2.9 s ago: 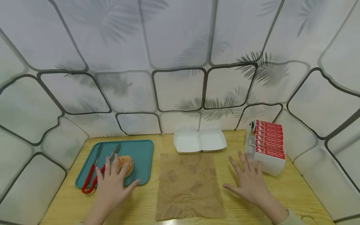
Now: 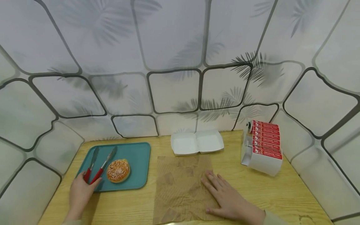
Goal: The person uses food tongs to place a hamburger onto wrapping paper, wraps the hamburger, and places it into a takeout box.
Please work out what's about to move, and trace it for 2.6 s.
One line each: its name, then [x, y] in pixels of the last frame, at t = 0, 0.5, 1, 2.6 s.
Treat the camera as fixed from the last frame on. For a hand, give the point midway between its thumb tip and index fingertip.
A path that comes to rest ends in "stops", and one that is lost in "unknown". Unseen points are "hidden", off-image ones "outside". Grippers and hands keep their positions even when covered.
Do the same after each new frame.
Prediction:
red-handled metal tongs: [96, 168] [97, 168] [97, 168] [91, 178]
left hand: [92, 175] [94, 175] [93, 175] [85, 187]

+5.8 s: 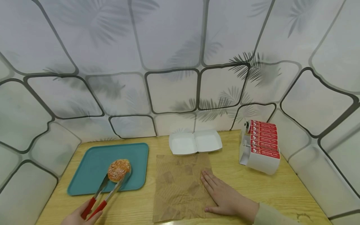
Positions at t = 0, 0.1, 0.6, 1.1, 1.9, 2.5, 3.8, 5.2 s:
red-handled metal tongs: hidden [101, 198] [109, 191] [119, 188] [141, 183] [151, 188] [163, 201] [156, 197]
sesame bun hamburger: hidden [120, 171] [128, 166] [139, 163] [162, 160] [173, 168] [187, 180] [185, 182]

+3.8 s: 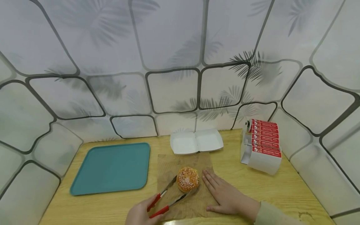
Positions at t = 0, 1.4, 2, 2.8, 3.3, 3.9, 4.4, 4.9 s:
red-handled metal tongs: [165, 200] [158, 196] [150, 189] [137, 179] [127, 173] [119, 168] [115, 168] [112, 169]
left hand: [162, 204] [154, 201] [147, 193] [133, 184] [124, 177] [116, 173] [112, 173] [109, 174]

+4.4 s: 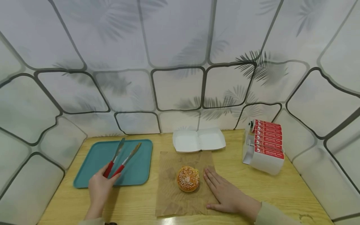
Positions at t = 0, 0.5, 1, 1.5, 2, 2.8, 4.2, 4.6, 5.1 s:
left hand: [115, 169] [112, 169] [113, 170] [113, 170] [110, 166] [128, 161] [157, 155] [161, 154] [164, 157]

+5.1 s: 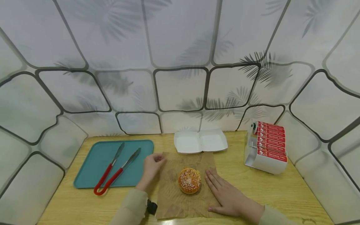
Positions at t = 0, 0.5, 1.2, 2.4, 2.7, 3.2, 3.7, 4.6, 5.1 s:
brown wrapping paper: [188, 196] [188, 196] [189, 197] [196, 198] [198, 197] [198, 196] [199, 195] [201, 195] [202, 194]
left hand: [165, 158] [166, 157] [175, 157] [195, 178] [194, 185] [193, 188] stops
right hand: [205, 191] [205, 191] [205, 191] [205, 191] [206, 191] [206, 191] [208, 193] [216, 205] [217, 203]

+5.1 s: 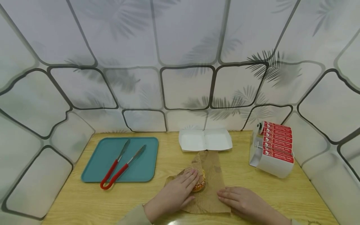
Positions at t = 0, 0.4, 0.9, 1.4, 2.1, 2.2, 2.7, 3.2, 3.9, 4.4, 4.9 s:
brown wrapping paper: [206, 192] [207, 190] [206, 186] [200, 182] [197, 181] [197, 181] [198, 182] [199, 181] [199, 181] [200, 178] [201, 177]
right hand: [221, 201] [222, 195] [211, 184] [201, 172] [197, 167] [197, 168] [195, 167] [195, 167] [194, 164] [208, 157] [220, 154]

